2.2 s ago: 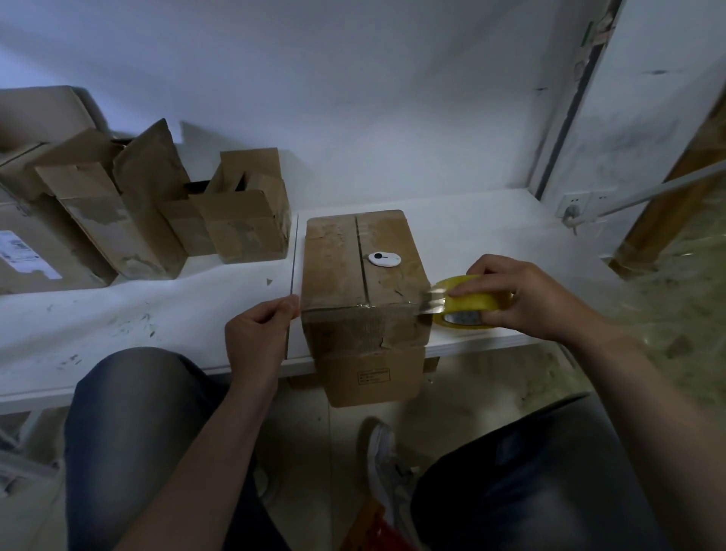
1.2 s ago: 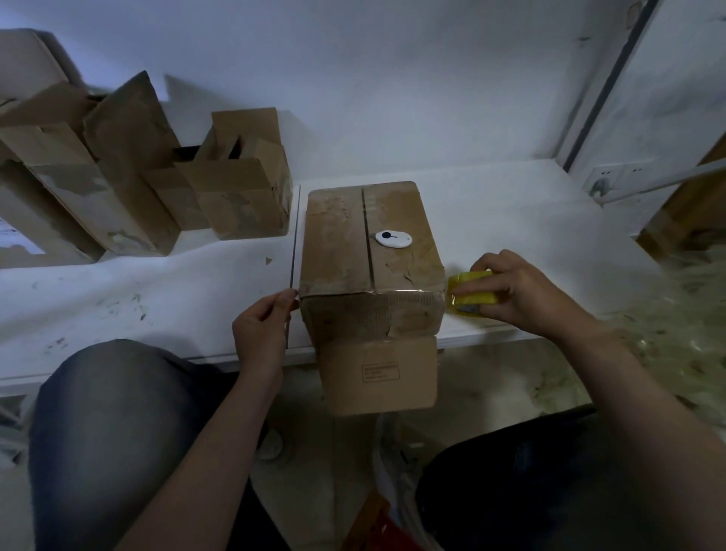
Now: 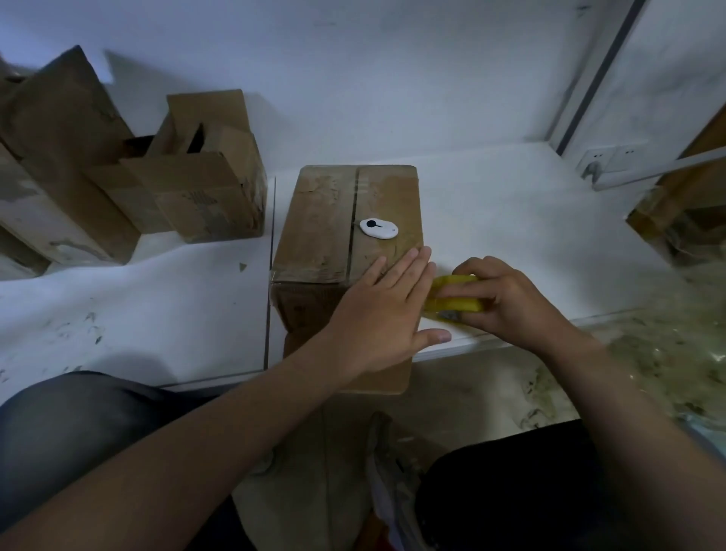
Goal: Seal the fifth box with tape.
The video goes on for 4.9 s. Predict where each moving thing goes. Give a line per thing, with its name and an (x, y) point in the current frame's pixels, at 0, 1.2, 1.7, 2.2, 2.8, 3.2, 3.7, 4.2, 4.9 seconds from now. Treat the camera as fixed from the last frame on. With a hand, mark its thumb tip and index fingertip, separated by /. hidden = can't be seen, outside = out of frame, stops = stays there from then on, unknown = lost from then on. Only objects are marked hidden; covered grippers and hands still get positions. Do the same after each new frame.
closed brown cardboard box: (346, 267) (346, 267) (346, 267) (346, 267) (353, 264) (351, 264) (323, 246) (318, 240) (361, 225)
yellow tape roll: (454, 298) (451, 295) (454, 296) (454, 298) (445, 298) (435, 300) (382, 312) (381, 299) (380, 296)
left hand: (446, 328)/(431, 260) (329, 251)/(304, 201) (434, 304)/(420, 220) (372, 296)/(357, 222) (316, 270)/(285, 215) (284, 227)/(275, 220) (365, 267)/(354, 226) (356, 288)/(346, 248) (354, 276)/(346, 246)
right hand: (448, 315)/(435, 294) (445, 314)/(433, 295) (448, 314)/(434, 293) (447, 319)/(433, 295) (438, 317)/(426, 295) (426, 321)/(413, 297) (378, 326)/(359, 294) (373, 320)/(366, 298) (369, 317)/(371, 283)

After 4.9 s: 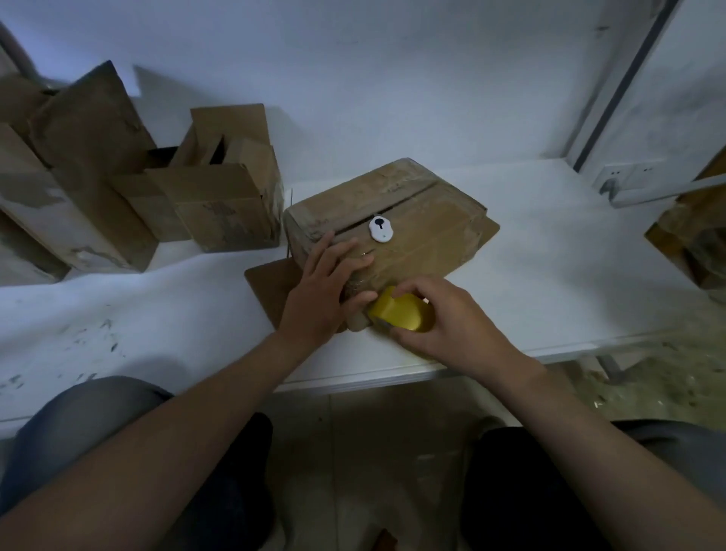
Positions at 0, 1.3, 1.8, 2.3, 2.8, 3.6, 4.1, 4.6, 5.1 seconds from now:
closed brown cardboard box: (380, 239) (378, 218) stops
yellow tape roll: (400, 311) (387, 310) (389, 319) (391, 326) (388, 330) (381, 336) (376, 337) (343, 351) (292, 340)
small white oval cutter: (381, 228) (381, 228) (370, 208) (359, 265) (347, 279) (403, 270) (394, 278) (388, 225) (379, 209)
left hand: (373, 290)/(364, 259) (378, 285)/(377, 289) (371, 287)/(370, 293) (377, 292)/(371, 293) (372, 294)/(370, 298) (370, 304)/(368, 302) (366, 306)/(362, 300) (346, 309)/(347, 303) (299, 295)/(303, 287)
right hand: (389, 333)/(391, 297) (386, 230)/(379, 236) (373, 224)/(376, 199) (372, 275)/(358, 270) (361, 286)/(349, 285) (414, 279)/(401, 274) (403, 287)/(387, 282) (392, 229)/(395, 219) (362, 218)/(361, 221)

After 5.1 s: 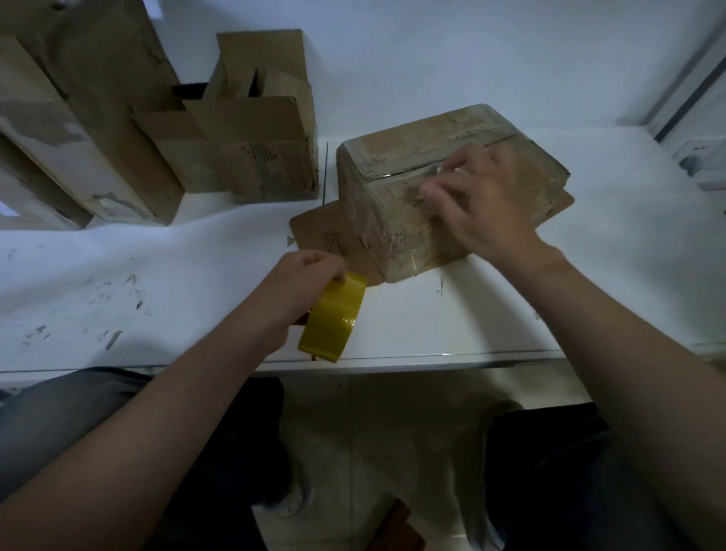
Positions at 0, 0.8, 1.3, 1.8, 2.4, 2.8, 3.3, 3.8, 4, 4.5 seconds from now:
closed brown cardboard box: (437, 191) (440, 185) (441, 185) (453, 188) (478, 209) (487, 208) (491, 216) (490, 226) (507, 246) (524, 280)
yellow tape roll: (331, 317) (339, 278) (356, 279) (380, 263) (375, 276) (430, 282) (434, 286) (466, 299) (470, 307) (426, 272)
small white oval cutter: (445, 173) (467, 190) stops
left hand: (343, 267)/(345, 258) (341, 234)/(343, 224) (359, 236)/(365, 222) (386, 218)/(373, 201) (377, 228)/(366, 212) (435, 234)/(416, 223) (441, 233)/(423, 223) (456, 250)/(430, 241) (460, 262)/(432, 247) (435, 220)/(414, 207)
right hand: (423, 183)/(418, 186) (388, 225)/(399, 203) (429, 195)/(429, 176) (517, 178)/(538, 186) (529, 208)/(555, 205) (573, 227)/(601, 245) (573, 199)/(582, 205) (514, 197)/(525, 154) (549, 226)/(558, 187) (541, 334)/(553, 243)

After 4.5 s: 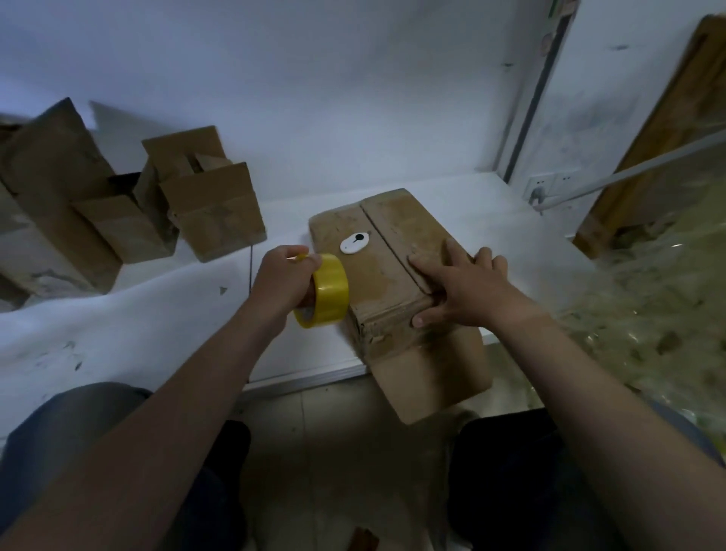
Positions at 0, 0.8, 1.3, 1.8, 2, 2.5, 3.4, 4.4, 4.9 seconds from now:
closed brown cardboard box: (391, 284) (351, 243) (361, 243) stops
yellow tape roll: (323, 291) (282, 258) (281, 267) (306, 292) (318, 292) (329, 297) (335, 295) (343, 289) (389, 282)
left hand: (319, 251)/(308, 245) (276, 234)/(277, 221) (271, 237)/(269, 222) (280, 249)/(282, 249) (293, 247)/(299, 247) (306, 250)/(313, 243) (321, 277)/(321, 273) (312, 266)/(312, 270) (283, 244)/(286, 246)
right hand: (410, 321)/(410, 256) (339, 254)/(345, 221) (281, 265)/(298, 215) (302, 298)/(303, 250) (312, 297)/(316, 251) (321, 288)/(323, 250) (330, 292)/(323, 240) (333, 307)/(332, 265) (394, 290)/(369, 257)

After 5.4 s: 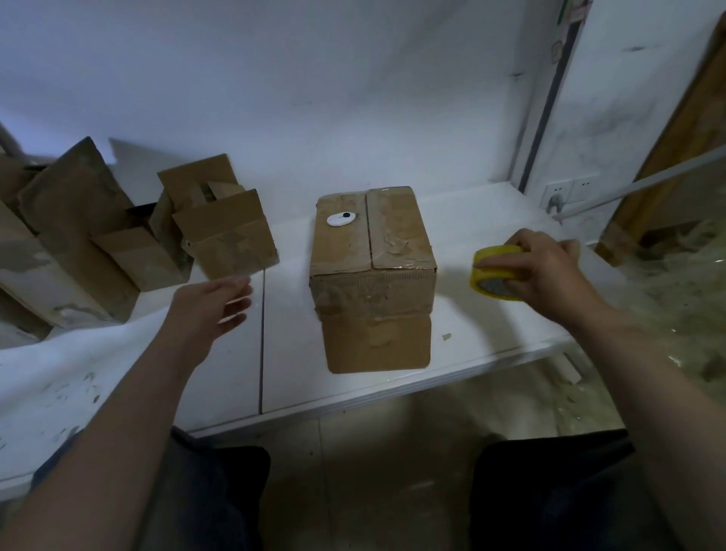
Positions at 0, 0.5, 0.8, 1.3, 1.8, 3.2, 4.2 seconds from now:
yellow tape roll: (500, 273) (485, 273) (471, 303) (488, 296) stops
left hand: (245, 280)/(247, 284) (340, 256)/(343, 257) (362, 250)/(365, 256) (338, 227)/(350, 234) (330, 238)/(338, 239) (299, 269)/(301, 269) (304, 276)/(300, 266)
right hand: (494, 287)/(477, 269) (477, 284)/(473, 255) (440, 284)/(434, 272) (397, 294)/(395, 292) (419, 311)/(415, 303) (439, 260)/(439, 236) (432, 265)/(433, 249)

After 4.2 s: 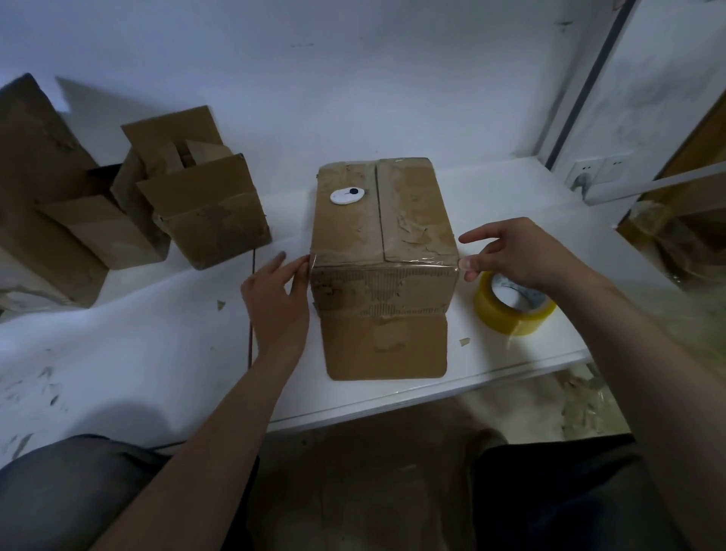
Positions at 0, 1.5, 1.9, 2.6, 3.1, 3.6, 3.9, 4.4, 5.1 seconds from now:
closed brown cardboard box: (382, 261) (382, 261) (382, 261) (382, 261) (382, 261) (369, 276) stops
left hand: (302, 265)/(297, 252) (342, 240)/(295, 210) (339, 238)/(300, 214) (388, 292)/(371, 245) (351, 261)/(320, 221) (331, 257)/(293, 239) (376, 274)/(369, 260) (345, 282)/(343, 239) (306, 252)/(316, 248)
right hand: (457, 260)/(458, 239) (460, 261)/(458, 241) (453, 268)/(461, 247) (387, 278)/(379, 245) (414, 271)/(421, 234) (429, 245)/(420, 250) (370, 262)/(364, 234) (383, 288)/(374, 251) (414, 248)/(437, 216)

